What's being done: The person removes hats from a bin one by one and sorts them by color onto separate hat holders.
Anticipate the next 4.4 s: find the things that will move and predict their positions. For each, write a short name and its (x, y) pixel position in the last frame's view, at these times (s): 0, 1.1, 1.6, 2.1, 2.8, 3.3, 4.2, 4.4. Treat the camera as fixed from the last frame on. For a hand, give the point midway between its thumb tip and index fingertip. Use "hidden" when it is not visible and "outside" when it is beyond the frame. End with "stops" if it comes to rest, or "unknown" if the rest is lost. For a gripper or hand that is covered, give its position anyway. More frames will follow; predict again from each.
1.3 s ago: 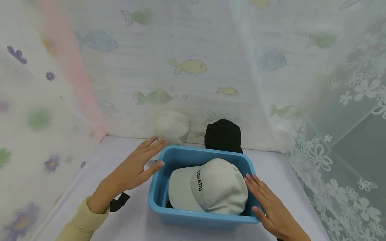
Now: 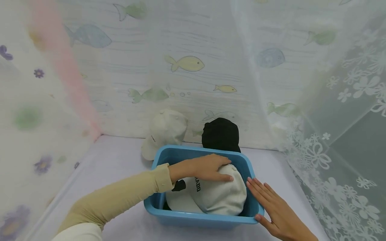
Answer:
white baseball cap with black lettering: (211, 190) (211, 191) (210, 189) (208, 186) (207, 184) (208, 179) (201, 142) (194, 126)
left hand: (230, 170) (227, 171) (223, 170) (218, 167) (212, 160) (209, 153) (199, 109) (192, 94)

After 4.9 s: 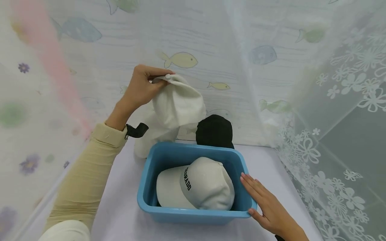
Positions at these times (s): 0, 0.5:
white baseball cap with black lettering: (174, 105) (161, 96)
left hand: (170, 77) (157, 69)

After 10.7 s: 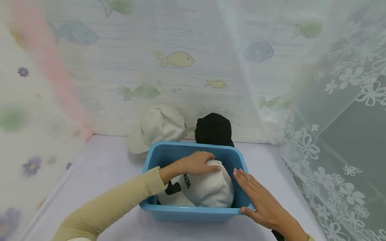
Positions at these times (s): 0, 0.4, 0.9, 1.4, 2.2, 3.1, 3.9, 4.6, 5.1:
white baseball cap with black lettering: (200, 187) (201, 187) (200, 187) (201, 186) (201, 183) (198, 178) (195, 176) (191, 163) (187, 124)
left hand: (216, 163) (218, 169) (216, 172) (214, 168) (209, 163) (203, 156) (199, 148) (191, 133) (179, 92)

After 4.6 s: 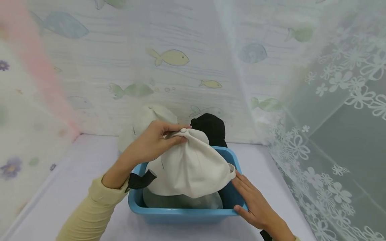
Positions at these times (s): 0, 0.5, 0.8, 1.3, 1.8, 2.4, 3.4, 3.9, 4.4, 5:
white baseball cap with black lettering: (189, 165) (187, 125) (177, 100) (164, 108) (159, 120) (155, 123) (151, 124) stops
left hand: (188, 134) (177, 91) (165, 65) (158, 77) (155, 94) (155, 104) (128, 113) (109, 131) (116, 138) (120, 135)
right hand: (230, 188) (230, 188) (229, 187) (229, 187) (230, 187) (230, 187) (219, 179) (180, 119) (171, 117) (169, 115)

